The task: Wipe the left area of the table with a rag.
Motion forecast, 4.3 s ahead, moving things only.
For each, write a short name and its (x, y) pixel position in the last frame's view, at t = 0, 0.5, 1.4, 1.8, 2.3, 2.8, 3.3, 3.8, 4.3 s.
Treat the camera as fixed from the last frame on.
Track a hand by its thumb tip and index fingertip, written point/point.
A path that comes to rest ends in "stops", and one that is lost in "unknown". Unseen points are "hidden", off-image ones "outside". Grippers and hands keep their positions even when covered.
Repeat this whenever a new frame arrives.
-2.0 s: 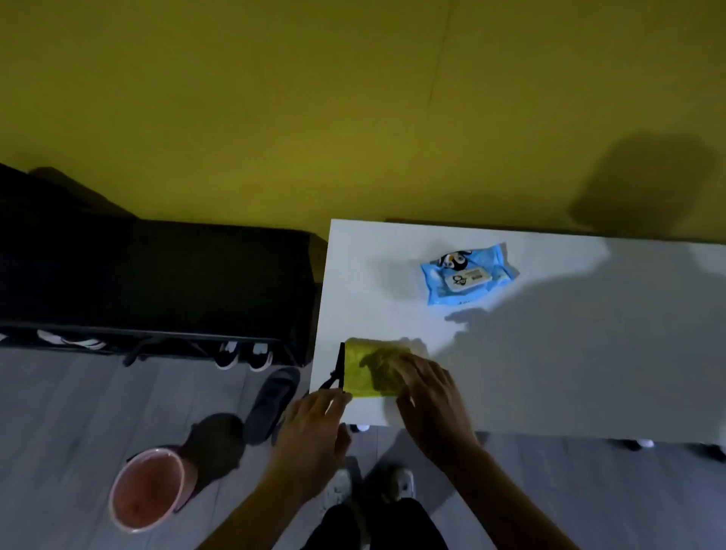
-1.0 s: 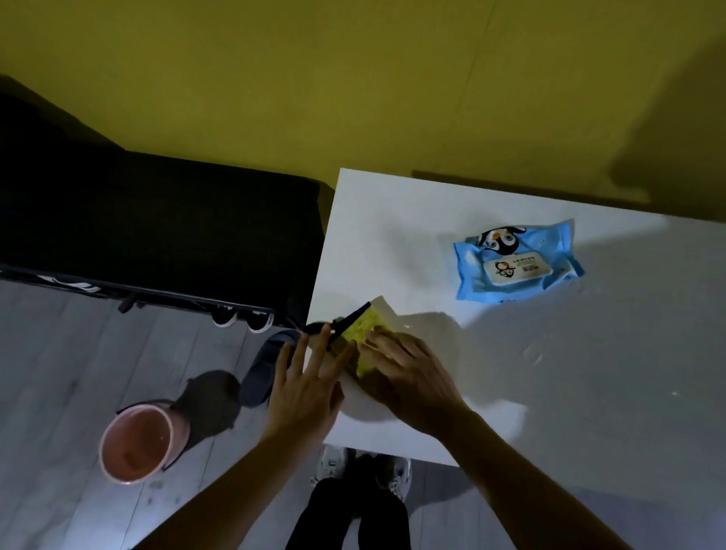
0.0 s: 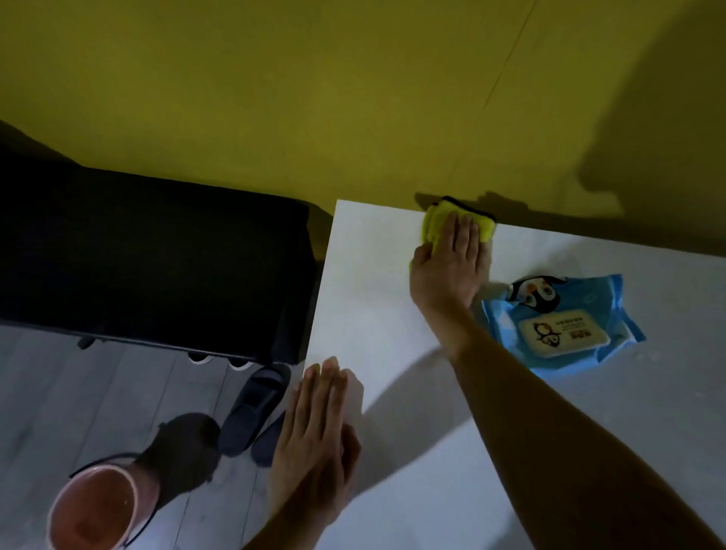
yellow rag with black trim: (455, 235) (374, 231) (471, 288) (346, 295) (476, 338) (333, 374) (455, 413) (451, 452) (311, 466)
blue penguin wet wipes pack: (561, 324) (561, 324) (561, 324) (561, 324) (588, 342) (594, 339) stops
left hand: (345, 423)/(334, 373) (349, 423)/(336, 372) (344, 423)/(333, 373) (344, 423)/(332, 374) (330, 443)/(324, 388) (314, 517)/(303, 460) (317, 519)/(302, 458) outside/(281, 510) outside
right hand: (429, 246)/(461, 216) (360, 254)/(368, 215) (448, 302)/(471, 269) (332, 319)/(335, 277) (456, 353)/(473, 316) (326, 409)/(327, 358) (425, 435)/(450, 391) (432, 479)/(447, 430) (286, 501)/(301, 444)

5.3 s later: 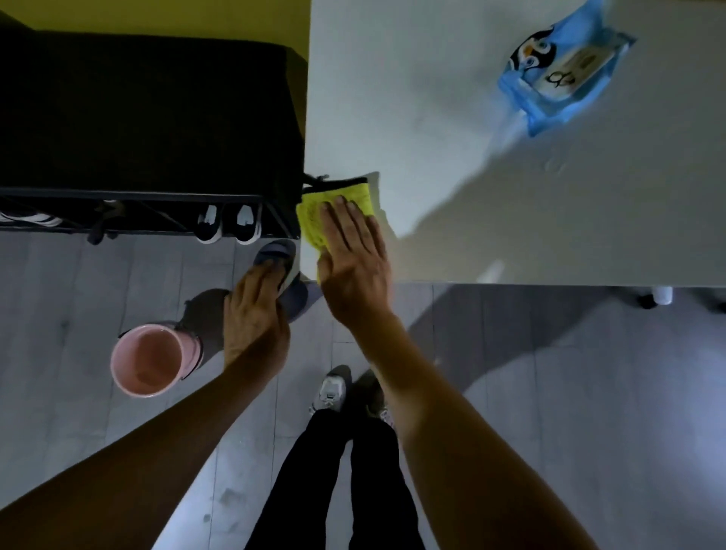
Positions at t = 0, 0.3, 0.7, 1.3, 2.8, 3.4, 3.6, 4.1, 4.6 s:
yellow rag with black trim: (337, 219) (528, 236) (391, 209) (578, 221) (587, 204) (457, 178) (560, 148) (478, 112) (588, 98)
blue penguin wet wipes pack: (564, 68) (564, 68) (564, 68) (564, 68) (435, 45) (382, 51) stops
left hand: (272, 307)/(277, 269) (350, 266)/(357, 220) (359, 268)/(360, 222) (362, 263)/(359, 220) (435, 145)/(438, 98) (390, 190)/(386, 154) (415, 205)/(410, 159) (417, 196)/(408, 155) (420, 196)/(410, 157)
right hand: (331, 249)/(334, 207) (507, 252)/(526, 220) (371, 233)/(381, 198) (544, 229)/(577, 205) (561, 228)/(585, 190) (445, 210)/(446, 174) (545, 163)/(549, 133) (450, 140)/(468, 93) (554, 114)/(579, 83)

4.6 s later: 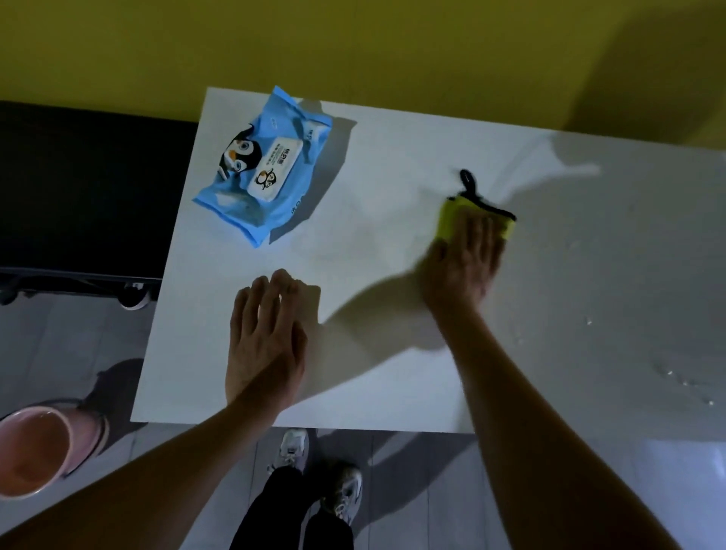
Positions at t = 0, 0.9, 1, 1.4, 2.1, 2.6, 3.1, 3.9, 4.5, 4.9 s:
yellow rag with black trim: (473, 229) (391, 154) (362, 141) (516, 135) (497, 164) (390, 194) (521, 231) (551, 305) (435, 359) (488, 370)
left hand: (292, 322)/(285, 278) (351, 274)/(351, 231) (352, 273)/(351, 230) (350, 271)/(352, 230) (353, 271)/(355, 232) (341, 270)/(343, 226) (343, 269)/(346, 227) (321, 319)/(331, 283) (295, 348)/(299, 306) (297, 349)/(301, 307)
right hand: (441, 242)/(466, 213) (368, 168)/(380, 132) (340, 158)/(345, 124) (490, 142)/(512, 117) (475, 176)/(494, 144) (371, 219)/(380, 179) (496, 238)/(517, 212) (529, 308)/(551, 280) (415, 383)/(418, 341) (455, 383)/(493, 349)

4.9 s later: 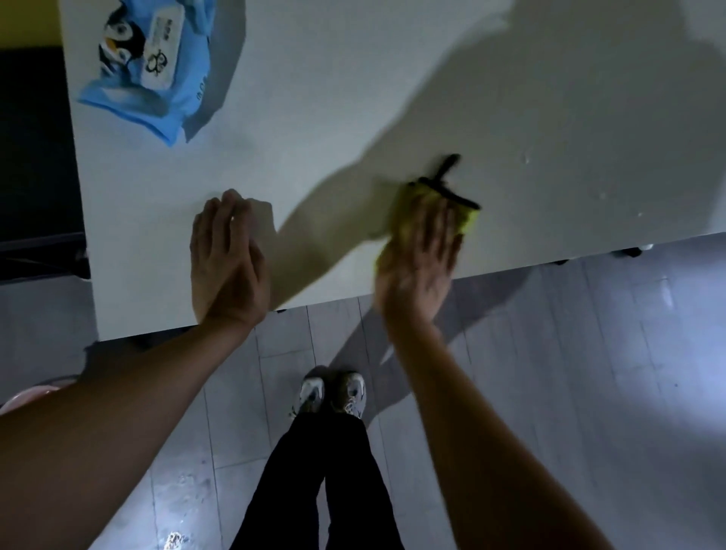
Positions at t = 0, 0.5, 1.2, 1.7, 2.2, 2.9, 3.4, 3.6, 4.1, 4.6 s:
yellow rag with black trim: (433, 220) (444, 229) (431, 219) (651, 194) (502, 202) (469, 131) (606, 109) (454, 108) (615, 65) (465, 43)
left hand: (245, 242)/(237, 199) (246, 248)/(239, 203) (336, 249)/(333, 204) (435, 209)/(439, 169) (440, 206)/(425, 169) (422, 211)/(417, 165) (430, 209)/(421, 166) (425, 210)/(412, 166) (429, 204)/(418, 165) (417, 146)/(405, 109)
right hand: (405, 241)/(435, 200) (428, 244)/(437, 205) (414, 249)/(414, 206) (618, 203)/(647, 175) (487, 235)/(487, 190) (453, 158)/(451, 118) (572, 121)/(604, 92) (436, 137)/(440, 92) (589, 71)/(608, 46) (457, 77)/(448, 37)

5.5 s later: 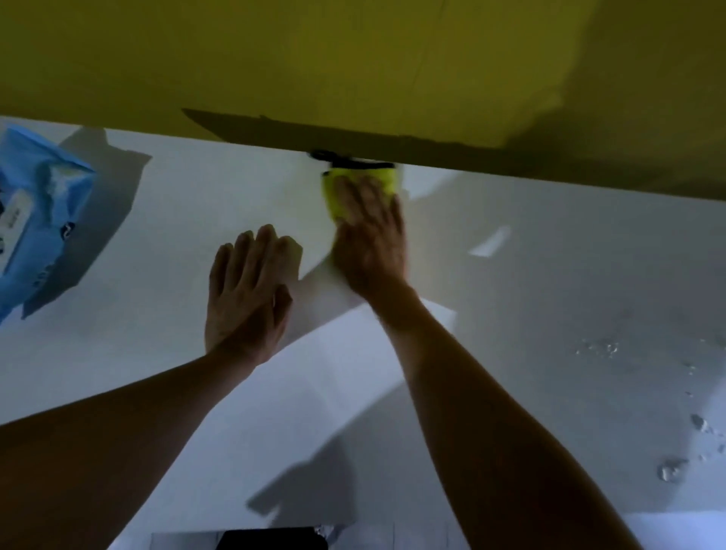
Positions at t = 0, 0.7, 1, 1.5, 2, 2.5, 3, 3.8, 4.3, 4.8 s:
yellow rag with black trim: (362, 200) (274, 150) (453, 167) (309, 156) (388, 184) (474, 223) (390, 210) (474, 197) (573, 220) (603, 256)
left hand: (282, 286)/(277, 236) (280, 280)/(274, 235) (278, 282)/(274, 234) (278, 282)/(274, 235) (278, 281)/(276, 234) (278, 288)/(275, 236) (326, 305)/(335, 255) (428, 303)/(428, 259) stops
right hand: (347, 224)/(347, 183) (265, 178)/(258, 138) (444, 162)/(457, 154) (299, 180)/(297, 141) (363, 203)/(380, 165) (451, 235)/(469, 201) (381, 243)/(379, 202) (451, 222)/(459, 182) (549, 232)/(564, 205) (574, 266)/(592, 237)

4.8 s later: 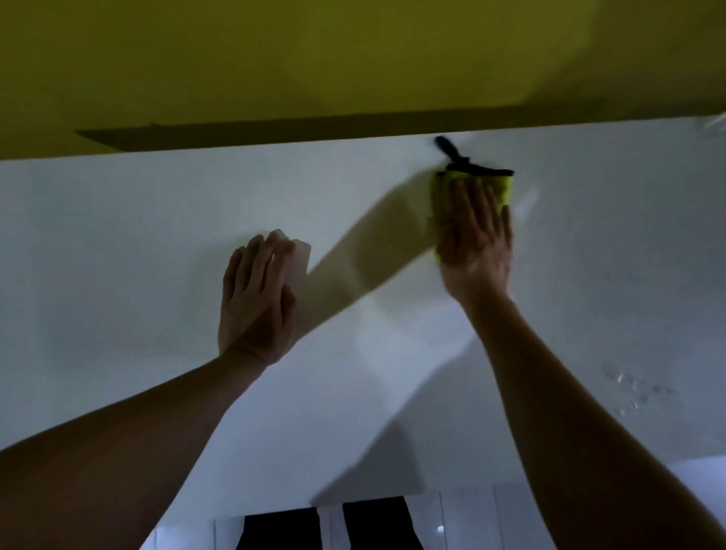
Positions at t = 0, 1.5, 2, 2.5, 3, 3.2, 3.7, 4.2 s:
yellow rag with black trim: (473, 206) (500, 277) (443, 313) (369, 348) (489, 364) (348, 399) (495, 419) (447, 429)
left hand: (284, 287)/(283, 242) (283, 291)/(285, 244) (283, 291)/(286, 244) (283, 292)/(286, 244) (282, 289)/(284, 244) (274, 327)/(277, 281) (272, 437)/(278, 387) (277, 441)/(280, 387)
right hand: (445, 223)/(460, 188) (476, 291)/(493, 256) (429, 343)/(433, 306) (343, 379)/(355, 335) (447, 373)/(483, 343) (324, 433)/(337, 388) (453, 431)/(487, 396) (422, 465)/(437, 420)

